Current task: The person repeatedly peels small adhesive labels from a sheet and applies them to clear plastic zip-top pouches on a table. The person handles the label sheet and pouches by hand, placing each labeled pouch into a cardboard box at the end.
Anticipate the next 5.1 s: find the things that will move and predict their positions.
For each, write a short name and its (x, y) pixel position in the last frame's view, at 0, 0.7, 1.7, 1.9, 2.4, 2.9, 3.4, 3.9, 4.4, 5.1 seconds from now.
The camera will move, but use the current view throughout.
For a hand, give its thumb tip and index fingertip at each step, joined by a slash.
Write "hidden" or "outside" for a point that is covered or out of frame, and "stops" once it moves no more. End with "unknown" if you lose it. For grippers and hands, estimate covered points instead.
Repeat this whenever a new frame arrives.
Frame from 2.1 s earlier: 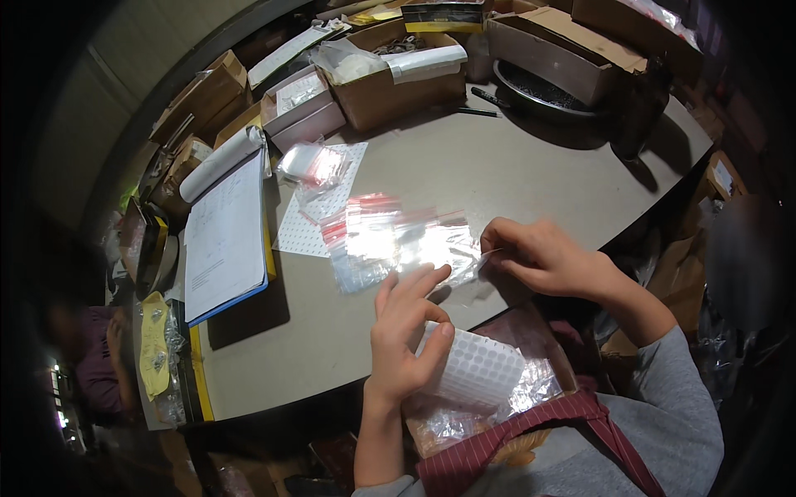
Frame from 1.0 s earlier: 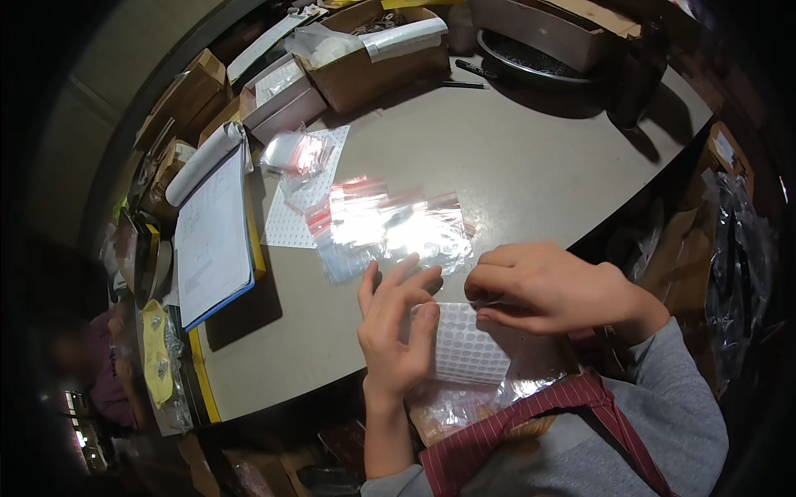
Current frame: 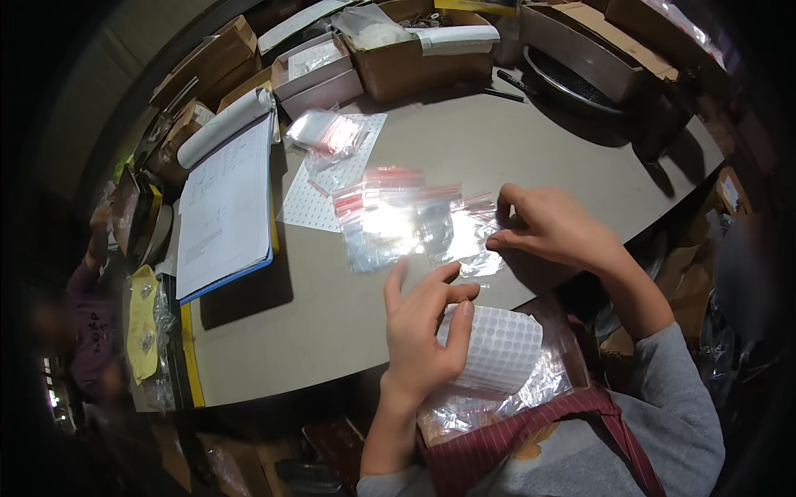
white label sheet: (495, 349) (494, 379) (497, 367) (498, 360) (487, 358) (470, 356) (465, 346) (448, 354) (453, 351) (489, 328)
clear zip-top pouch: (478, 234) (490, 240) (497, 239) (528, 239) hidden hidden hidden hidden hidden hidden
clear zip-top pouch: hidden hidden (479, 256) (480, 252) (480, 252) (480, 252) (467, 258) (524, 322) hidden hidden
clear zip-top pouch: hidden hidden hidden hidden (447, 218) (447, 218) (447, 218) (447, 218) (447, 218) (456, 195)
left hand: (463, 304)/(467, 299) (478, 313)/(476, 309) (471, 318)/(467, 316) (464, 311)/(464, 306) (432, 337)/(428, 324) (438, 328)/(436, 318) (431, 321)/(428, 314) (402, 340)/(395, 332) (416, 325)/(411, 318) (466, 288)/(465, 264)
right hand: (493, 239)/(509, 215) (510, 243)/(504, 229) (512, 235)/(477, 214) (538, 243)/(491, 201) (524, 334)/(507, 304) (503, 322)/(486, 300) (477, 246)/(474, 233) (527, 321)/(508, 290) (499, 321)/(477, 301) (458, 193)/(475, 165)

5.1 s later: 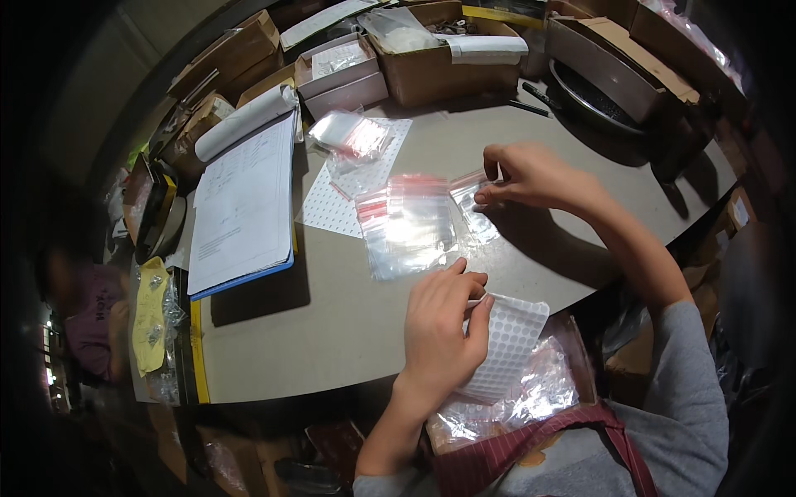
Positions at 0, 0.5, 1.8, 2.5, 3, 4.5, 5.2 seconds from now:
white label sheet: (504, 342) (503, 342) (494, 337) (418, 403) (424, 398) (465, 372) (486, 369)
clear zip-top pouch: (476, 207) (474, 209) (475, 141) hidden hidden hidden hidden
clear zip-top pouch: hidden hidden (483, 208) (474, 208) (469, 203) (511, 263) (511, 263)
left hand: (483, 302)/(484, 278) (478, 301)/(475, 294) (462, 312)/(459, 304) (376, 299)/(391, 296) (377, 299)/(388, 295) (415, 387)/(401, 365) (479, 368)/(468, 330)
right hand: (478, 206)/(495, 178) (465, 189)/(474, 155) (481, 131)/(483, 114) (466, 186)/(489, 172) (465, 179)/(480, 166) (564, 350)/(535, 333) (516, 346)/(499, 327)

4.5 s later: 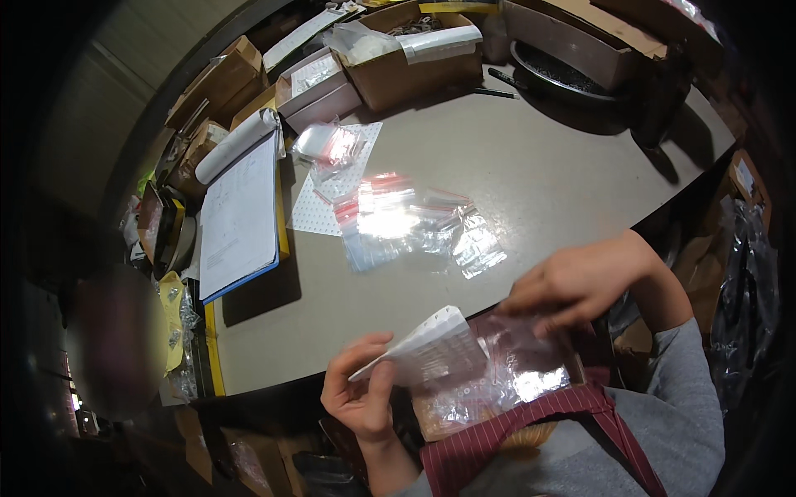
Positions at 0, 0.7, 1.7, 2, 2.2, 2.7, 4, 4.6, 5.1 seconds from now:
white label sheet: (433, 352) (454, 348) (472, 336) (456, 350) (452, 347) (456, 347) (451, 358) (473, 348) (476, 340)
clear zip-top pouch: (476, 245) (476, 245) (468, 247) (480, 288) (474, 299) hidden hidden hidden hidden
clear zip-top pouch: (445, 217) (445, 217) (445, 217) (445, 217) (445, 217) (445, 217) (491, 309) hidden hidden
left hand: (386, 365)/(372, 345) (446, 347)/(436, 312) (455, 331)/(453, 311) (424, 354)/(431, 330) (416, 349)/(427, 328) (445, 338)/(452, 324) (418, 352)/(427, 331) (456, 330)/(466, 318) (456, 329)/(464, 316)
right hand: (535, 328)/(507, 313) (485, 326)/(462, 307) (486, 240)/(482, 228) (520, 316)/(515, 303) (509, 303)/(504, 297) (471, 323)/(456, 309) (522, 324)/(517, 321) (473, 308)/(459, 298) (463, 253)/(458, 239)

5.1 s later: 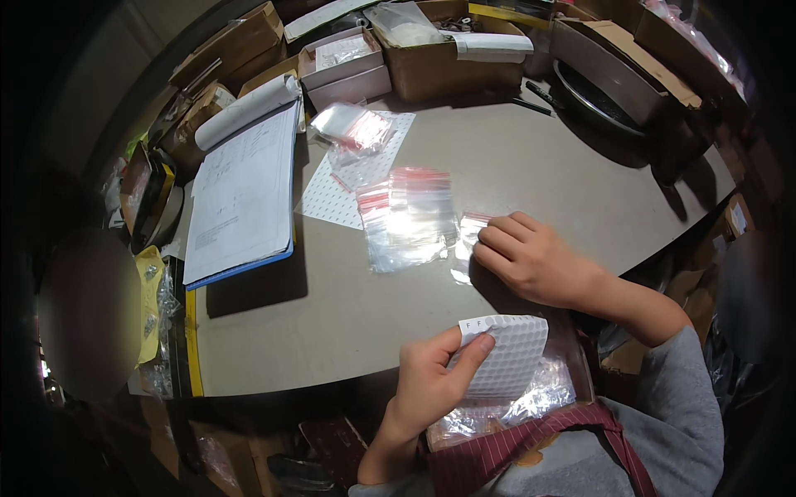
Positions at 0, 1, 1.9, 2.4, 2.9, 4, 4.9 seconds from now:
white label sheet: (502, 355) (494, 381) (497, 371) (497, 362) (503, 356) (443, 342) (467, 330)
clear zip-top pouch: (473, 246) (523, 261) hidden hidden hidden hidden hidden
bunch of clear zip-top pouches: (359, 168) (359, 168) (359, 168) (359, 168) (359, 168) (361, 170) (422, 217)
left hand: (484, 344)/(489, 331) (465, 374)/(473, 360) (476, 349)/(480, 343) (478, 344)/(485, 339) (483, 341)/(487, 345) (399, 326)/(413, 307) (433, 306)/(446, 296)
right hand: (491, 264)/(490, 250) (515, 246)/(498, 227) (503, 344)/(490, 326) (493, 331)/(487, 320) (500, 301)/(490, 285) (395, 164)/(386, 150) (505, 247)/(482, 224)

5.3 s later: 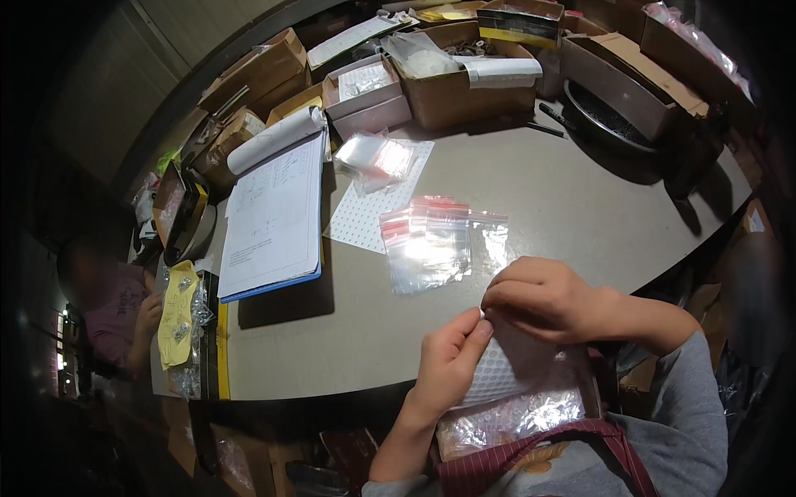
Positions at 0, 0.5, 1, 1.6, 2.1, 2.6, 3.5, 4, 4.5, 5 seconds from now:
white label sheet: (500, 360) (509, 351) (467, 360) (486, 363) (498, 350) (500, 351) (496, 353) (494, 351) (500, 370) (478, 370)
clear zip-top pouch: (491, 244) (487, 238) (550, 367) hidden hidden hidden hidden hidden hidden hidden
clear zip-top pouch: hidden hidden hidden hidden hidden (513, 250) (509, 251) (533, 247) (546, 258) (564, 319)
left hand: (487, 319)/(490, 333) (482, 330)/(486, 339) (414, 363)/(423, 335) (475, 362)/(478, 328) (474, 342)/(480, 321) (478, 349)/(480, 329) (469, 348)/(472, 329) (457, 350)/(460, 329) (465, 373)/(469, 354) (440, 377)/(438, 347)
right hand: (507, 320)/(496, 306) (500, 241)/(495, 231) (563, 342)/(553, 337) (510, 333)/(497, 319) (489, 284)/(479, 267) (549, 258)/(535, 250) (516, 242)/(528, 231) (548, 246)/(534, 230) (542, 243)/(548, 243) (576, 320)/(555, 307)

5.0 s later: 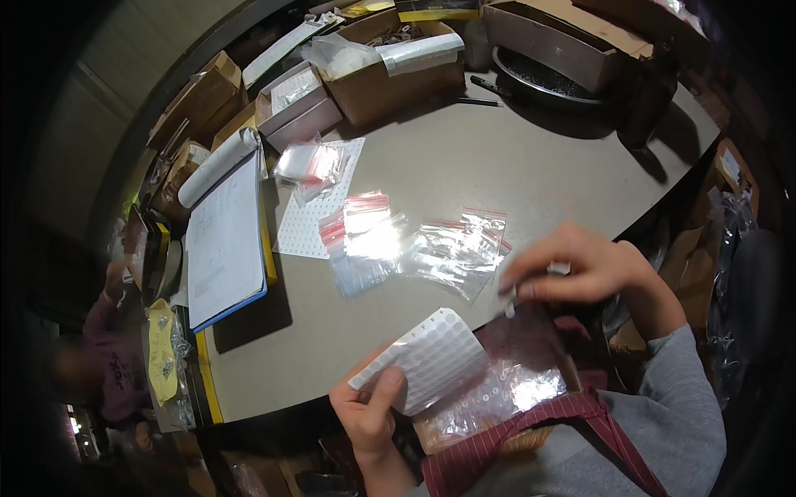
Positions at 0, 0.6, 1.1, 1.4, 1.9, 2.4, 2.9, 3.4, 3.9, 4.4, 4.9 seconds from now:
white label sheet: (433, 360) (457, 349) (459, 339) (453, 331) (449, 329) (414, 358) (438, 364) (454, 354) (456, 347) (447, 349) (424, 369)
clear zip-top pouch: hidden (408, 180) (408, 180) (403, 183) (425, 170) (493, 337) hidden hidden hidden hidden hidden
clear zip-top pouch: (438, 248) (438, 248) (438, 248) (438, 248) (438, 248) (438, 248) (438, 248) (438, 248) (415, 248) (425, 228) (493, 332)
left hand: (393, 372)/(389, 343) (446, 351)/(446, 324) (442, 337)/(442, 308) (432, 334)/(436, 307) (426, 335)/(427, 310) (388, 372)/(388, 341) (438, 376)/(444, 341) (445, 357)/(447, 331) (444, 356)/(452, 344) (432, 357)/(439, 333) (397, 381)/(403, 351)
right hand: (526, 295)/(503, 285) (480, 316)/(469, 307) (465, 283)/(458, 273) (406, 180)/(409, 172) (445, 173)/(442, 163) (516, 313)/(511, 304) (472, 334)/(464, 319) (473, 320)/(468, 314) (420, 249)/(407, 242) (412, 215)/(411, 204) (491, 330)/(478, 311)

